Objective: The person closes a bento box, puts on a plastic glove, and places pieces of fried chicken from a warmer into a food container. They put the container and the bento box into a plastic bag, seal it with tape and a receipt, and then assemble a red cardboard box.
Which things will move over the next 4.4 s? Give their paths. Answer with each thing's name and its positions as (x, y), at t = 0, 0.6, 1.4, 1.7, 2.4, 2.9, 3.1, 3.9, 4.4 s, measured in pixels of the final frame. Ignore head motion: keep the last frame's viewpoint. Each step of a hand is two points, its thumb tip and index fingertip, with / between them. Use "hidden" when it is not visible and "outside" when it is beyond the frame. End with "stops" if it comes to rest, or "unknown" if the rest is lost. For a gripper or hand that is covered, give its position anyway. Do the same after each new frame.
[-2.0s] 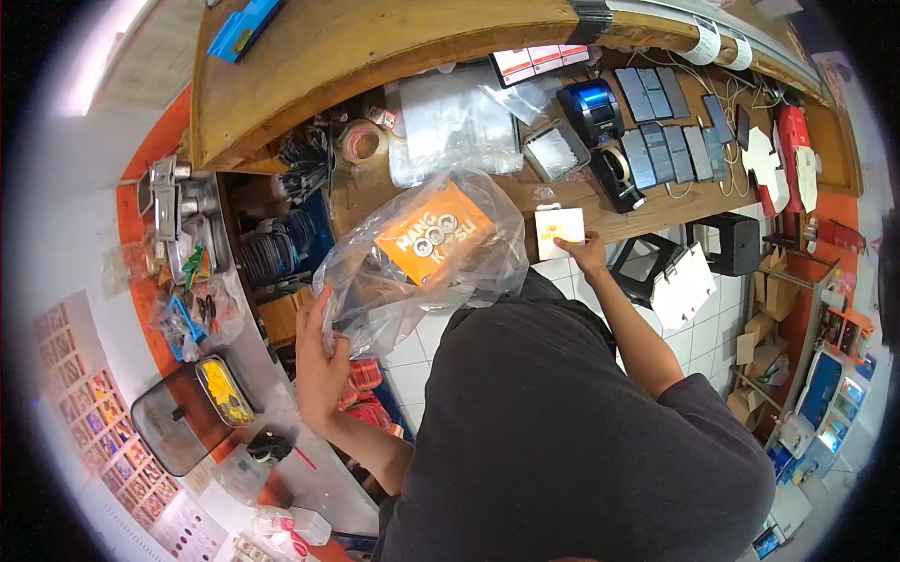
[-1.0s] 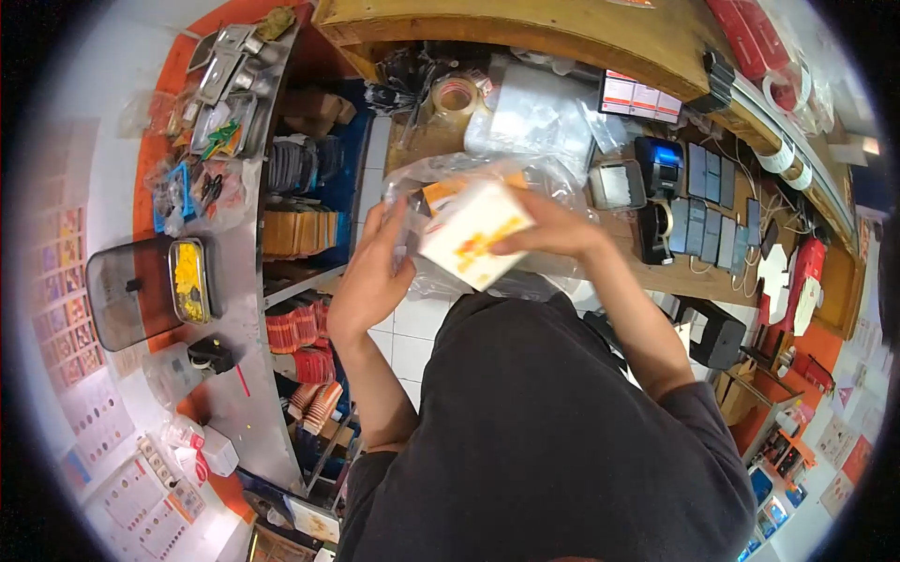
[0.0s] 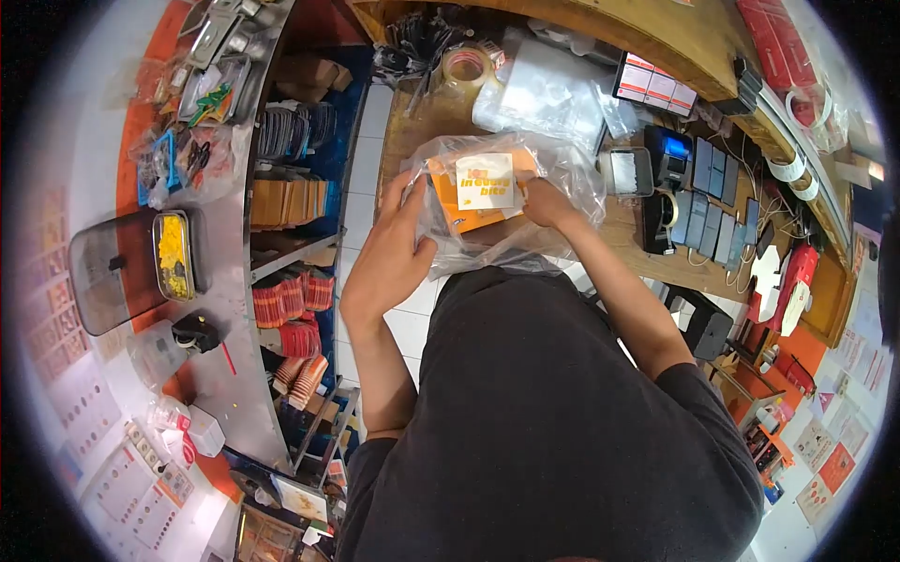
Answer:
clear plastic bag: (502, 205) (497, 193) (501, 181) (494, 173) (447, 171) (440, 166) (444, 163) (456, 178) (464, 170)
orange Mang Katsu bento box: (481, 192) (481, 192) (481, 192) (481, 192) (481, 192) (481, 192) (481, 192) (481, 192) (462, 181)
small white food container with yellow print: (485, 181) (462, 167) (460, 173) (485, 180) (501, 196) (501, 196) (501, 196) (501, 196) hidden
small clear plastic packet: hidden hidden hidden hidden hidden (647, 30) (605, 54) hidden hidden
left hand: (419, 235)/(422, 173) (426, 229)/(424, 167) (424, 224)/(427, 163) (412, 219)/(415, 155) (398, 243)/(390, 187) (389, 234)/(385, 179) (393, 228)/(390, 169) (391, 245)/(397, 188) (474, 210)/(464, 167)
right hand: (521, 200)/(521, 183) (522, 204)/(513, 181) (478, 202)/(457, 160) (520, 216)/(493, 182) (595, 6)/outside (654, 19)/(654, 12) (613, 50)/(609, 42) (588, 204)/(594, 190) (496, 207)/(499, 156)

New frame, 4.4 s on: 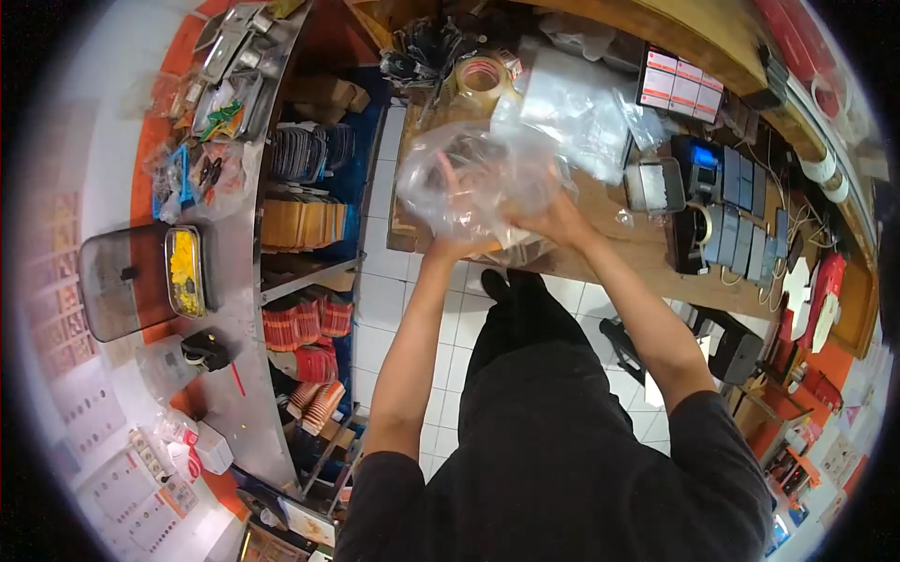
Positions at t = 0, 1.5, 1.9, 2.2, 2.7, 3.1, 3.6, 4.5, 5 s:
clear plastic bag: (481, 185) (539, 208) (581, 196) (574, 199) (566, 216) (581, 230) (601, 239) (590, 236) (577, 226)
orange Mang Katsu bento box: (481, 200) (545, 199) (556, 201) (548, 203) (548, 210) (563, 223) (573, 212) stops
small white food container with yellow print: hidden (555, 216) (561, 214) (565, 212) (566, 224) (582, 235) hidden hidden hidden
thin white zip tie: hidden hidden hidden (689, 133) (689, 118) (645, 175) hidden hidden hidden
left hand: (493, 229)/(482, 183) (567, 194)/(557, 185) (582, 198)/(568, 169) (580, 211)/(563, 182) (559, 243)/(549, 216) (585, 245)/(576, 221) (604, 255)/(602, 230) (601, 256)/(585, 238) (599, 257)/(578, 241)
right hand: (517, 225)/(519, 168) (661, 197)/(658, 190) (671, 183)/(673, 182) (689, 131)/(689, 133) (683, 109)/(686, 111) (644, 190)/(643, 186) (617, 247)/(613, 237) (593, 248)/(586, 245) (572, 252)/(567, 242)

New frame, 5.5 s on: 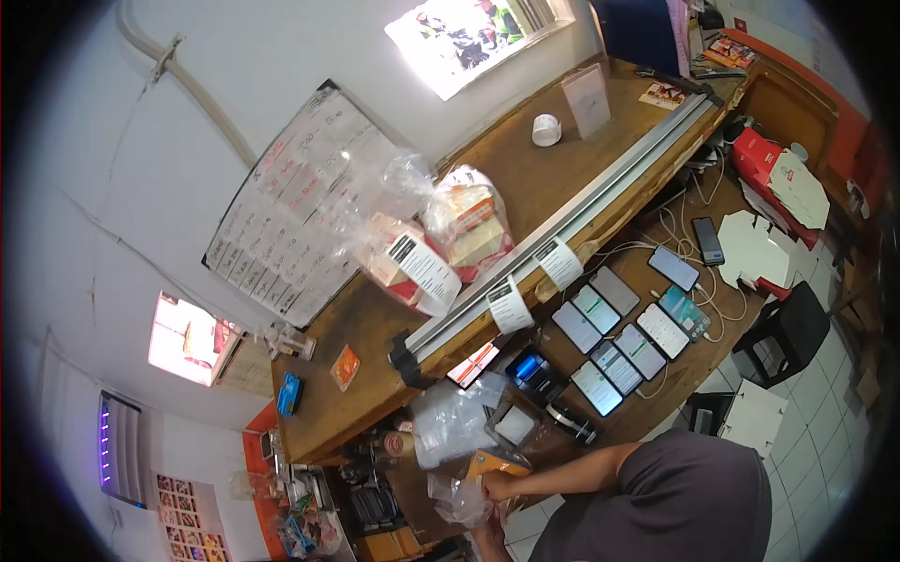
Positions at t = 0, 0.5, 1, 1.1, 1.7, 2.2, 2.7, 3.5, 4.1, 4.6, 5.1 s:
orange Mang Katsu bento box: (496, 473) (496, 471) (489, 471) (486, 475) (486, 496) (487, 484) stops
printed paper receipt: (546, 129) (546, 129) (546, 129) (546, 129) (546, 129) (546, 129) (546, 129) (522, 159) (503, 341) (539, 394) (590, 462)
left hand: (480, 499)/(474, 492) (489, 490)/(482, 485) (488, 492)/(478, 490) (486, 496)/(478, 495) (492, 493)/(487, 492) (486, 491)/(482, 491) (464, 496)/(451, 496) (454, 512)/(440, 512) (522, 395)/(492, 367) (529, 437)/(524, 416) (582, 457)/(581, 455)
right hand: (492, 495)/(487, 491) (493, 486)/(491, 486) (492, 488)/(491, 489) (490, 487)/(490, 487) (497, 483)/(491, 483) (501, 491)/(498, 491) (504, 469)/(489, 472) (517, 153)/(512, 118) (512, 351)/(485, 312) (515, 352)/(504, 316) (584, 438)/(583, 428)

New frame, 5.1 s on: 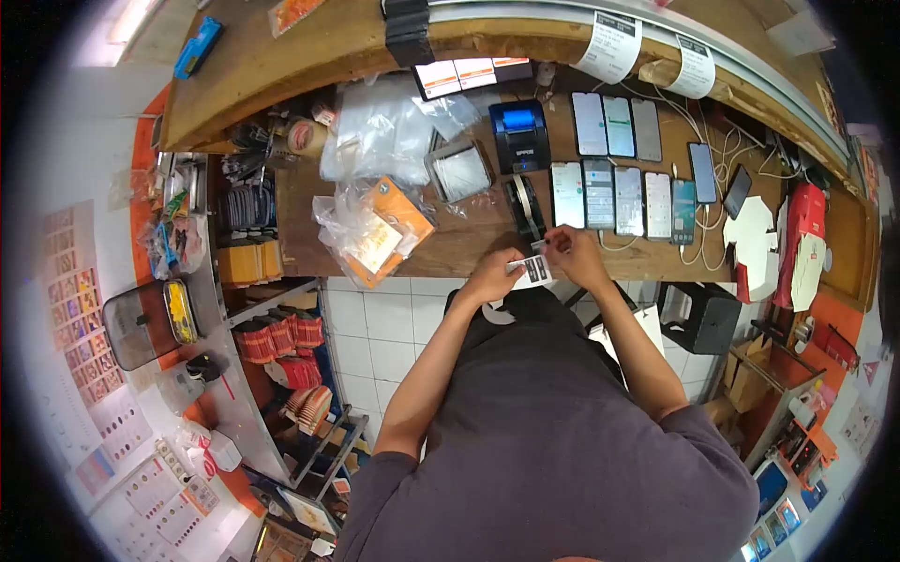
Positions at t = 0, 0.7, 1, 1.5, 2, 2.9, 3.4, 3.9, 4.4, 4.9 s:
clear plastic bag: (371, 229) (371, 229) (371, 229) (360, 229) (356, 231) (365, 243) (377, 247) hidden hidden hidden
orange Mang Katsu bento box: (385, 230) (385, 230) (385, 230) (385, 230) (385, 230) (370, 245) (368, 251) hidden hidden hidden
small white food container with yellow print: (373, 242) (373, 242) (373, 242) (373, 242) (373, 242) (367, 259) hidden hidden hidden hidden
printed paper receipt: (526, 274) (548, 281) (541, 284) (383, 261) (384, 262) (388, 279) hidden hidden hidden hidden
left hand: (525, 265)/(522, 260) (543, 265)/(552, 260) (527, 263)/(526, 260) (358, 265)/(356, 262) (355, 265)/(355, 261) (358, 265)/(350, 262) (375, 319)/(363, 309) (406, 476)/(404, 472) (432, 513)/(434, 512) unknown
right hand: (543, 245)/(547, 234) (561, 296)/(566, 297) (550, 297)/(558, 298) (402, 234)/(408, 229) (408, 225)/(412, 219) (363, 249)/(370, 240) (414, 257)/(409, 247) (376, 397)/(368, 395) (357, 398)/(360, 396) unknown

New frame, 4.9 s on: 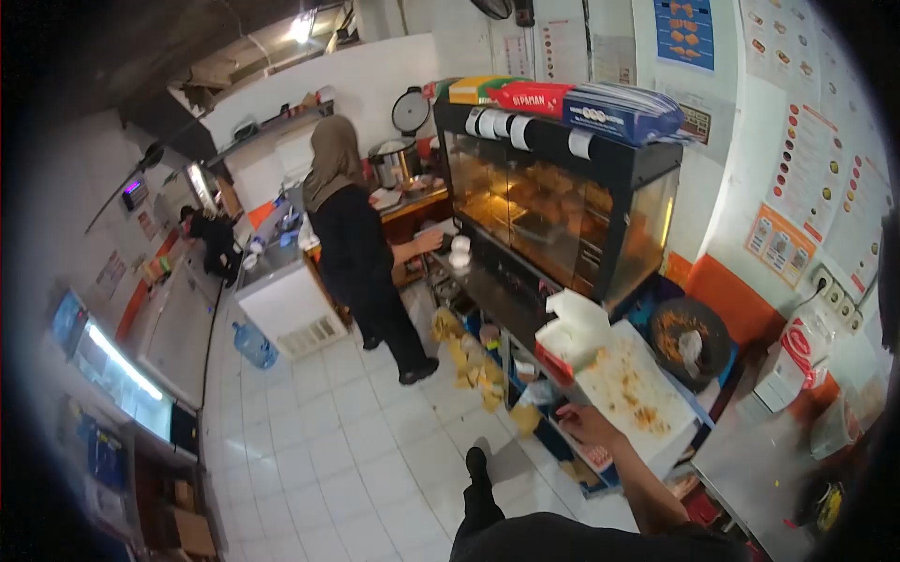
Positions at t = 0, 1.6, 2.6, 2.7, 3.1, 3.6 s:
red cardboard box: hidden hidden (443, 223) (444, 226) (443, 224) (457, 240)

